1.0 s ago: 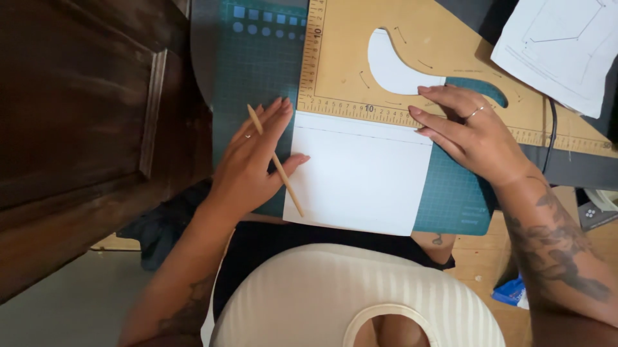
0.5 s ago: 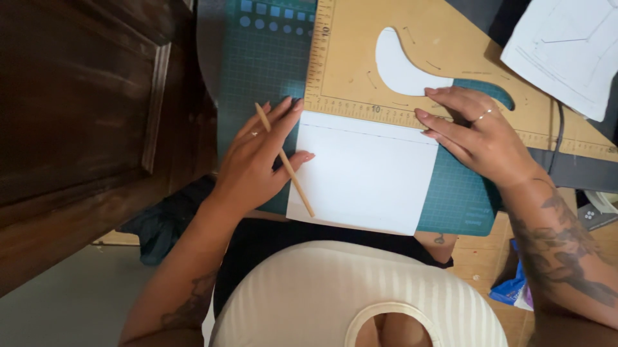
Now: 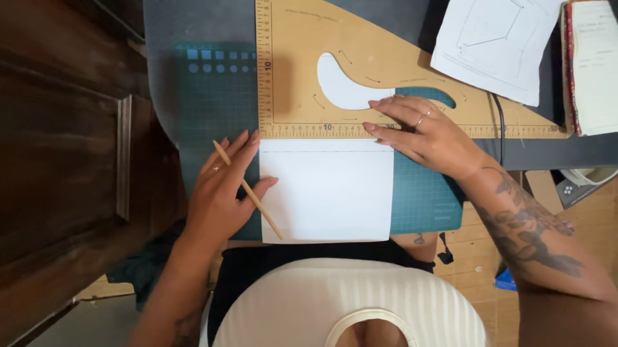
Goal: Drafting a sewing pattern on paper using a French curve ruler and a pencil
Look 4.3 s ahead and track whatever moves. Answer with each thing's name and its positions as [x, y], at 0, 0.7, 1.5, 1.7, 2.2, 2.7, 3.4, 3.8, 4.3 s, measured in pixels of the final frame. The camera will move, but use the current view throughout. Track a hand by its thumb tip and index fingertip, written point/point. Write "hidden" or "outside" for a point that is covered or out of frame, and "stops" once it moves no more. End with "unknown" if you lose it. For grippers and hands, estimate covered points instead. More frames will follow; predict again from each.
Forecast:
wooden pencil: [248, 190] [248, 190] [249, 187] [250, 187] [249, 188] [238, 189] [196, 184] [195, 186] [207, 168]
left hand: [275, 179]/[257, 142] [275, 179]/[259, 143] [276, 180]/[253, 137] [276, 180]/[255, 138] [276, 180]/[256, 137] [267, 179]/[246, 141] [192, 139]/[224, 133] [187, 146]/[220, 141] [251, 141]/[261, 132]

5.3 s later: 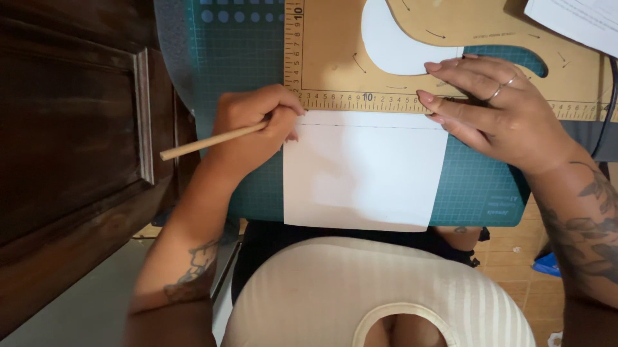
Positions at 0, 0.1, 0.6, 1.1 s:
wooden pencil: [233, 135] [232, 133] [229, 130] [269, 189]
left hand: [281, 107]/[300, 118] [282, 107]/[300, 117] [282, 105]/[299, 115] [319, 167]/[315, 149]

